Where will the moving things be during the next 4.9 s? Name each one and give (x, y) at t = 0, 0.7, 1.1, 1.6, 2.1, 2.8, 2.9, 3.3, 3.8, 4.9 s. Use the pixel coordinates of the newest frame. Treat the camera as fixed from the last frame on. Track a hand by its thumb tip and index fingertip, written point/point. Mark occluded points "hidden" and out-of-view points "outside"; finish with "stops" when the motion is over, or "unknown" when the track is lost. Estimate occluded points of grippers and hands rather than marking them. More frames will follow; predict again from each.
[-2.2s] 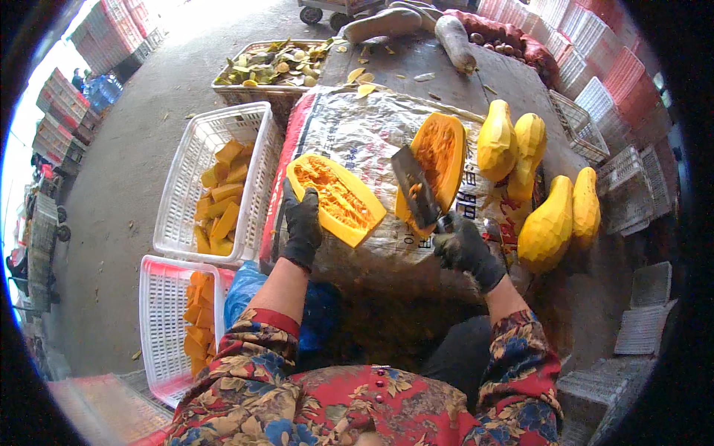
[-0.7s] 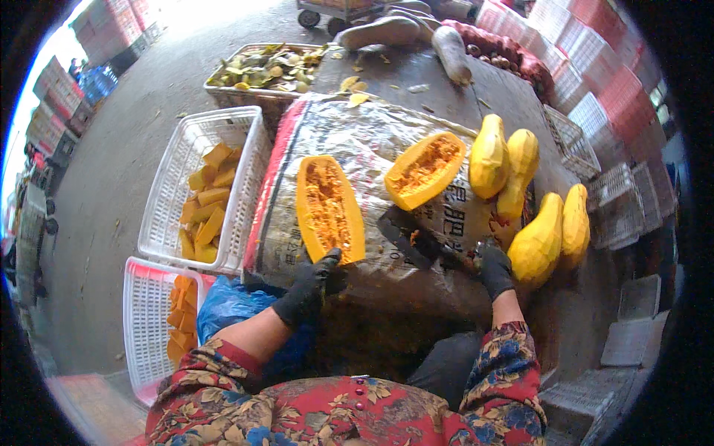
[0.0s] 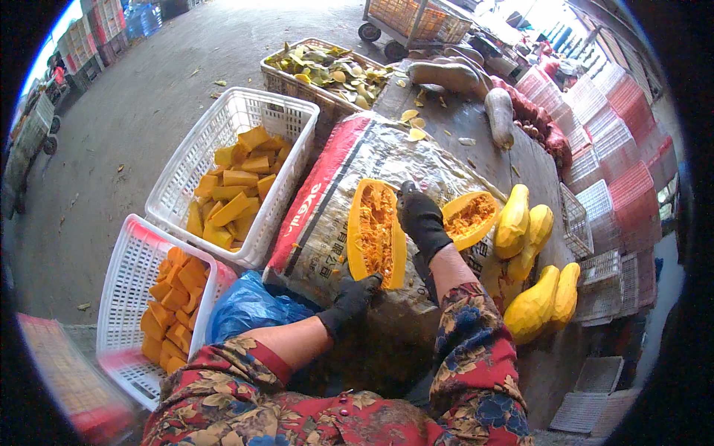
metal spoon: (403, 195) (385, 199) (382, 240) (392, 197) (390, 262) (394, 239) (393, 259) (398, 212) (372, 209) (389, 263)
left hand: (377, 276)/(379, 271) (381, 275)/(381, 268) (380, 275)/(379, 265) (378, 273)/(381, 272) (380, 280)/(369, 256) (383, 282)/(369, 257) (385, 282)/(373, 260) (379, 275)/(375, 260) (376, 276)/(376, 266) (376, 275)/(381, 271)
right hand: (404, 199)/(405, 194) (390, 202)/(394, 206) (391, 242)/(394, 243) (404, 206)/(408, 206) (395, 269)/(399, 267) (399, 251)/(405, 255) (394, 271)/(401, 271) (403, 229)/(406, 229) (379, 219)/(384, 216) (396, 263)/(398, 263)

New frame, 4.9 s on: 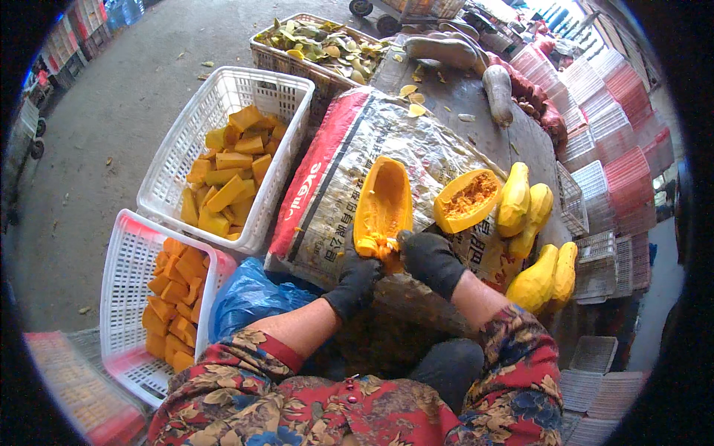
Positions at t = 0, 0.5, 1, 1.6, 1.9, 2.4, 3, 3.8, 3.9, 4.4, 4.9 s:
peeled pumpkin half: (383, 212) (388, 218) (392, 216) (395, 209) (385, 212) (383, 214) (370, 217) (515, 302) (519, 313) (535, 305) (540, 302)
metal spoon: (394, 243) (391, 199) (402, 185) (391, 203) (387, 210) (442, 221) hidden hidden hidden (501, 318) hidden
left hand: (381, 256)/(385, 251) (391, 258)/(388, 246) (392, 254)/(390, 246) (395, 238)/(393, 229) (389, 261)/(392, 253) (375, 262)/(373, 250) (374, 193)/(372, 187) (524, 277)/(520, 269) (533, 288)/(527, 284) (544, 288)/(546, 274) (547, 289)/(555, 275)
right hand: (400, 243)/(403, 242) (403, 207)/(407, 209) (411, 197)/(414, 197) (413, 237)/(417, 233) (398, 220)/(398, 217) (438, 236)/(440, 231) (410, 262)/(402, 246) (497, 331)/(505, 320) (495, 336)/(498, 328) (514, 316)/(511, 308) (532, 328)/(541, 315)

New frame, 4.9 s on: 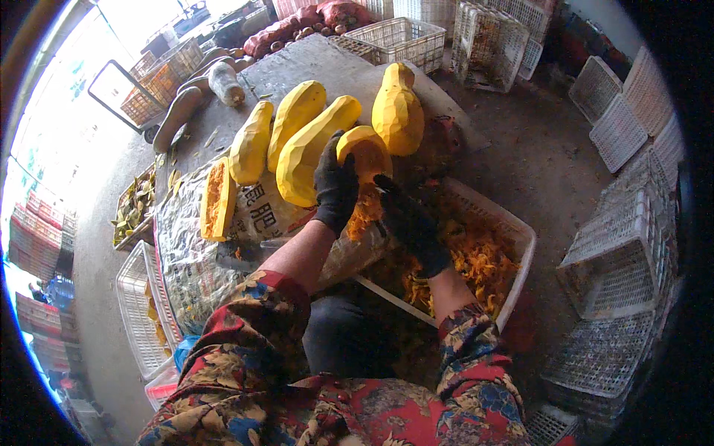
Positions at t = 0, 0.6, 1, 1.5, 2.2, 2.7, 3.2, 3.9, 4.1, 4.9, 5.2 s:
peeled pumpkin half: (366, 169) (374, 176) (369, 167) (368, 175) (357, 174) (356, 182) (345, 180) (346, 178) (346, 179) (333, 185) (337, 182)
metal spoon: hidden hidden hidden (387, 231) (374, 223) (364, 233) (371, 235) (373, 226) (371, 214) (335, 167) (353, 186)
left hand: (350, 155)/(340, 134) (354, 170)/(348, 142) (356, 163)/(344, 134) (351, 160)/(337, 131) (342, 151)/(336, 124) (338, 160)/(332, 131) (324, 155)/(314, 131) (322, 155)/(311, 128) (321, 155)/(310, 130) (313, 162)/(303, 139) (310, 161)/(299, 138)
right hand: (384, 201)/(381, 178) (391, 232)/(390, 214) (384, 209)/(375, 187) (397, 228)/(387, 215) (382, 230)/(372, 216) (371, 238)/(364, 222) (375, 238)/(369, 225) (379, 227)/(375, 211) (375, 225)/(369, 207) (349, 189)/(338, 166) (378, 233)/(370, 212)

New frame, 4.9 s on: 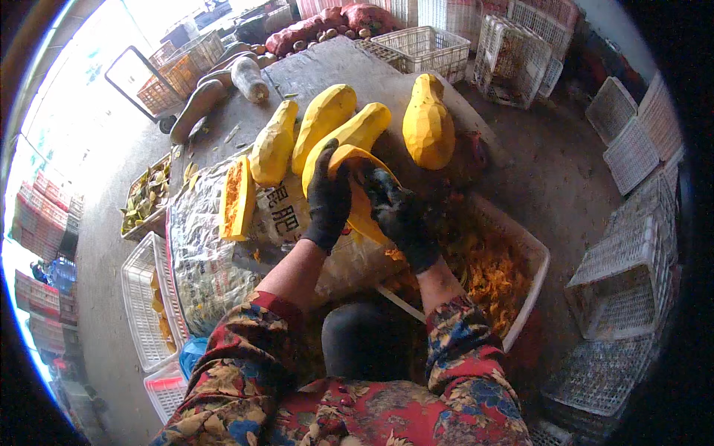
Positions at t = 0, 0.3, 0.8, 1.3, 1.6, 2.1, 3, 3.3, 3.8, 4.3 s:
peeled pumpkin half: (364, 194) (369, 192) (367, 196) (217, 242) (208, 269) (193, 273) stops
peeled pumpkin half: (236, 198) (236, 198) (236, 198) (236, 198) (236, 198) (240, 200) (355, 183) (397, 179) (378, 192) (375, 190)
metal spoon: (366, 176) (381, 196) (400, 222) (414, 241) (416, 247) (414, 251) (400, 191) (395, 181) (387, 164) (374, 179)
left hand: (345, 169)/(336, 145) (342, 168)/(333, 143) (341, 172)/(328, 147) (183, 240)/(185, 231) (177, 264)/(173, 258) (246, 197)/(248, 196) (351, 193)/(333, 174) (388, 199)/(375, 160) (368, 181)/(350, 142) (365, 185)/(351, 146)
right hand: (378, 199)/(370, 175) (402, 244)/(395, 223) (405, 246)/(398, 232) (422, 249)/(419, 240) (426, 252)/(421, 243) (420, 255)/(415, 244) (406, 213)/(409, 188) (411, 193)/(409, 184) (394, 185)/(397, 163) (376, 187)/(372, 163)

